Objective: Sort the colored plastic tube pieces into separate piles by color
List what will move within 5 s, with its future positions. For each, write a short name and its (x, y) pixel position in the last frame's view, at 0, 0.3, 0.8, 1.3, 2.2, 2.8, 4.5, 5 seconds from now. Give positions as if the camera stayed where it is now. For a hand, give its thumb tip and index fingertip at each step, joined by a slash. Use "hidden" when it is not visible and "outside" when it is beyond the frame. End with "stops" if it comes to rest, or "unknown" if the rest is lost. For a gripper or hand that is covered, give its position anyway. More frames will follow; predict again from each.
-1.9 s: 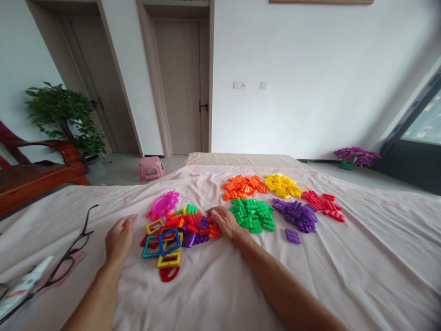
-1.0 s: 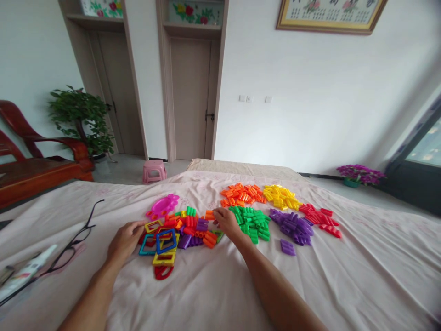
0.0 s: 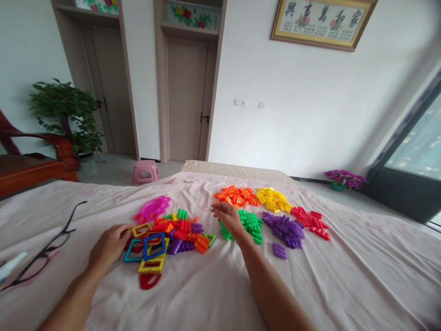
orange tube piece: (201, 244) (200, 244) (208, 225) hidden hidden hidden hidden hidden
orange tube piece: (192, 237) (192, 237) (192, 237) (192, 237) (199, 220) hidden hidden hidden
right hand: (214, 212)/(212, 210) (203, 245)/(200, 235) (210, 229)/(209, 227) unknown

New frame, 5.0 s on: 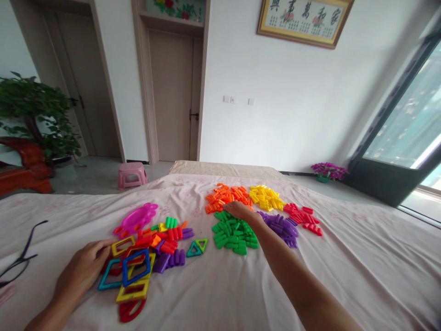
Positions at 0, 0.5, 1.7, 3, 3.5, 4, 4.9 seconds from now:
purple tube piece: (187, 234) (187, 234) (187, 234) (263, 203) hidden hidden hidden

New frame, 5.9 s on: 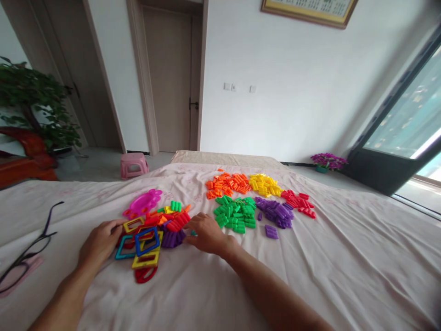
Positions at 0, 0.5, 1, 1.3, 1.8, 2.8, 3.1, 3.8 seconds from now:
purple tube piece: (178, 237) (186, 231) (255, 193) hidden hidden hidden hidden hidden
purple tube piece: (168, 239) (168, 239) (168, 239) (168, 239) (168, 239) (215, 198) (259, 191) hidden
right hand: (183, 241)/(184, 232) (183, 239)/(185, 227) (250, 197)/(253, 195) (275, 192)/(280, 188) (205, 217)/(201, 213) (215, 203)/(215, 199) (259, 193)/(261, 192) (208, 211)/(204, 204)

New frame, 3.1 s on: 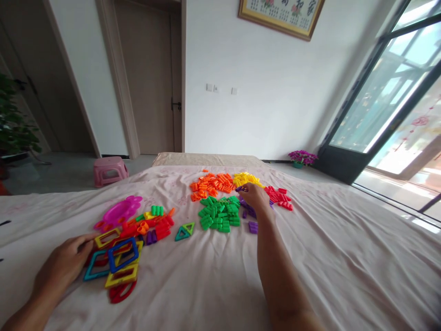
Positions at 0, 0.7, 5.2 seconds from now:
right hand: (241, 191)/(243, 190) (191, 213)/(188, 207) unknown

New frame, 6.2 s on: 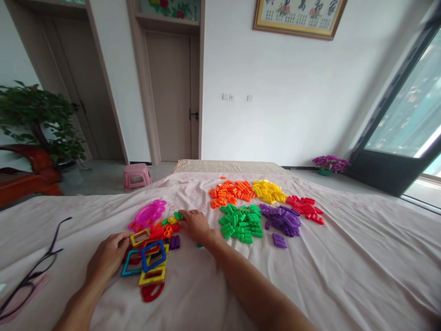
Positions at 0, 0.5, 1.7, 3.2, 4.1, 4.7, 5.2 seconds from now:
green tube piece: (179, 216) (192, 206) hidden hidden hidden hidden hidden
yellow tube piece: (172, 220) (172, 220) (169, 223) (244, 215) stops
orange tube piece: (167, 231) (167, 231) (167, 231) (167, 231) (167, 239) (185, 218) (208, 205)
right hand: (180, 223)/(179, 212) (200, 208)/(194, 206) (177, 232)/(168, 219) unknown

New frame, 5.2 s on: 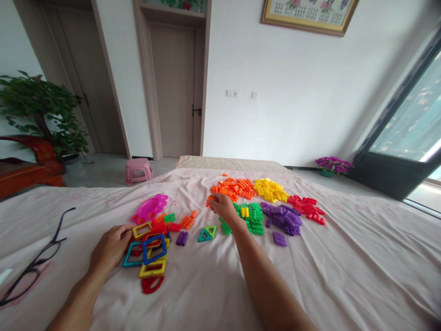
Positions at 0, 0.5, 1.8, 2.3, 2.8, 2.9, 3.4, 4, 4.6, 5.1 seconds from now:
yellow tube piece: (245, 212) (245, 212) (237, 202) (257, 184) hidden hidden hidden hidden hidden hidden
orange tube piece: (210, 200) (226, 187) hidden hidden hidden hidden hidden hidden hidden hidden
orange tube piece: (187, 222) (187, 222) (187, 222) (187, 222) (187, 222) (187, 222) (185, 222) (192, 216) (228, 188) hidden
right hand: (211, 204)/(208, 205) (222, 194)/(219, 186) (237, 207)/(235, 206) (252, 189)/(258, 181) (224, 195)/(218, 195) (215, 199)/(209, 198) (188, 229)/(179, 225) (194, 212)/(190, 209) (225, 195)/(224, 185) (188, 221)/(182, 214)

